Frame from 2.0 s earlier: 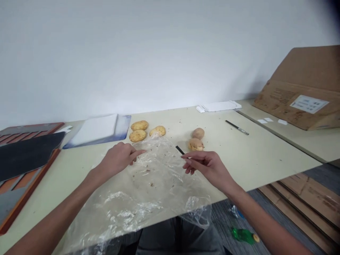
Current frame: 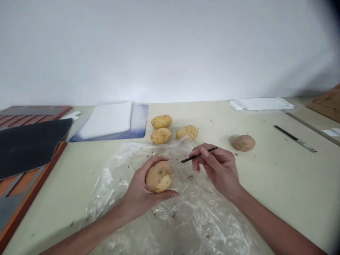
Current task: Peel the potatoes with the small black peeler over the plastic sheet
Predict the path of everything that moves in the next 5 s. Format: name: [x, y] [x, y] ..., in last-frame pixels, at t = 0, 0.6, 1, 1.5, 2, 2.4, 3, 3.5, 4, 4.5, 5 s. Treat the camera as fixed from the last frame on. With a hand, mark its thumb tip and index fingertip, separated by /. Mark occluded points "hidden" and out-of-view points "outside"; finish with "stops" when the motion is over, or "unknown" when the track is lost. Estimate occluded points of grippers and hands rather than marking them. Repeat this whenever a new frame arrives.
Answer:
partly peeled potato: [159, 177] [164, 183] [163, 183] [163, 184] [163, 181] [164, 181] [164, 180] [164, 180] [166, 179] [165, 177] [164, 176]
small black peeler: [199, 154] [188, 173] [181, 180] [184, 178] [184, 167] [183, 183] [183, 178] [192, 170] [192, 172] [190, 168] [190, 170]
left hand: [178, 196]/[166, 161] [182, 199]/[170, 167] [179, 194]/[173, 170] [175, 194]/[173, 174] [173, 191]/[172, 172] [174, 193]/[171, 171] [174, 192]/[171, 172] [180, 195]/[172, 164] [176, 186]/[171, 168] [177, 185]/[170, 168] [176, 184]/[169, 168]
right hand: [202, 151]/[197, 156] [188, 167]/[184, 175] [178, 180]/[176, 184] [182, 174]/[175, 175] [183, 170]/[178, 171] [180, 176]/[172, 176] [179, 178]/[172, 177] [190, 168]/[185, 169] [187, 174]/[180, 176] [187, 172]/[180, 174] [186, 175]/[180, 174]

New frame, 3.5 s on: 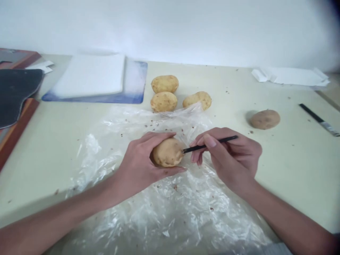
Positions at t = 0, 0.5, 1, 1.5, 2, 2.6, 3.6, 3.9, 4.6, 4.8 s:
small black peeler: [210, 144] [211, 146] [208, 140] [207, 143] [208, 143] [196, 164] [210, 145] [205, 153] [204, 155] [198, 160]
left hand: [184, 170]/[176, 136] [179, 160]/[175, 141] [180, 158]/[173, 140] [179, 158]/[172, 139] [176, 158]/[171, 138] [178, 160]/[170, 138] [176, 159]/[171, 139] [178, 158]/[172, 141] [180, 157]/[171, 142] [178, 155]/[172, 141]
right hand: [206, 141]/[203, 141] [201, 148]/[194, 150] [200, 145]/[193, 148] [198, 149]/[192, 148] [198, 152]/[192, 145] [194, 160]/[184, 154] [197, 148]/[191, 146] [195, 151]/[186, 150] [191, 150]/[185, 151] [186, 154]/[177, 155]

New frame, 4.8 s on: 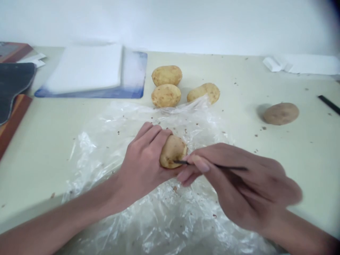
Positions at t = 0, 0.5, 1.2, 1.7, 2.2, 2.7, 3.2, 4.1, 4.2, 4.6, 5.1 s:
partly peeled potato: [173, 152] [173, 153] [171, 151] [170, 150] [163, 147] [169, 153] [169, 152] [168, 155] stops
small black peeler: [211, 165] [217, 163] [222, 162] [218, 161] [246, 143] [201, 171] [217, 148] [210, 161] [209, 149] [216, 147] [211, 144]
left hand: [182, 155]/[176, 140] [182, 158]/[178, 142] [184, 158]/[176, 141] [183, 158]/[175, 139] [178, 153]/[172, 131] [186, 169]/[178, 138] [181, 163]/[178, 137] [182, 166]/[181, 137] [182, 166]/[182, 136] [178, 166]/[179, 139] [181, 167]/[182, 140]
right hand: [194, 156]/[185, 158] [199, 151]/[192, 151] [205, 161]/[194, 162] [203, 159]/[192, 160] [241, 133]/[235, 143] [195, 173]/[186, 176] [204, 151]/[197, 154] [200, 152]/[192, 153] [201, 152]/[193, 155] [206, 147]/[198, 147] [205, 144]/[202, 141]

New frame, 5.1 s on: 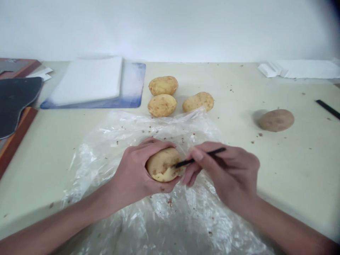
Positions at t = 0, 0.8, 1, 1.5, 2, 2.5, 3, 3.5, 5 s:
small black peeler: [200, 157] [205, 147] [200, 158] [204, 148] [204, 147] [201, 169] [193, 177] [199, 171] [202, 155]
right hand: [195, 156]/[189, 155] [197, 153]/[194, 157] [195, 156]/[191, 156] [197, 150]/[194, 152] [197, 151]/[194, 154] [190, 167]/[184, 168] [184, 172]/[176, 178] [190, 162]/[182, 164] [199, 144]/[196, 155]

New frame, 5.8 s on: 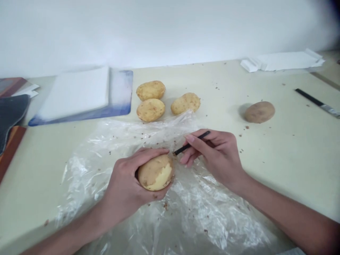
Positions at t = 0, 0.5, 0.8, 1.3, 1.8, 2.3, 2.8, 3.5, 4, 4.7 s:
small black peeler: [192, 143] [191, 145] [192, 151] [191, 151] [196, 148] [182, 154] [181, 160] [184, 151] [189, 149] [191, 148]
right hand: [185, 143]/[183, 152] [186, 144]/[184, 153] [186, 144]/[182, 154] [186, 143]/[183, 154] [191, 141]/[187, 153] [170, 160]/[170, 168] [176, 147]/[175, 160] [180, 143]/[180, 155] [183, 140]/[183, 151] [185, 141]/[185, 153]

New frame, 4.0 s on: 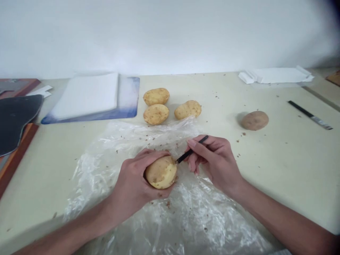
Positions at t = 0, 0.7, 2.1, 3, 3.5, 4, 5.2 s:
partly peeled potato: [161, 172] [161, 175] [163, 178] [163, 179] [162, 178] [161, 179] [159, 179]
small black peeler: [192, 149] [194, 148] [193, 149] [189, 153] [193, 149] [196, 150] [197, 137]
left hand: [170, 181]/[171, 156] [168, 183]/[173, 155] [169, 188]/[173, 152] [170, 192]/[174, 153] [168, 189]/[173, 154] [169, 189]/[172, 154] [166, 194]/[167, 163]
right hand: [187, 141]/[187, 151] [189, 141]/[188, 153] [188, 141]/[187, 154] [183, 145]/[184, 157] [186, 141]/[187, 154] [190, 141]/[189, 154] [194, 125]/[192, 140]

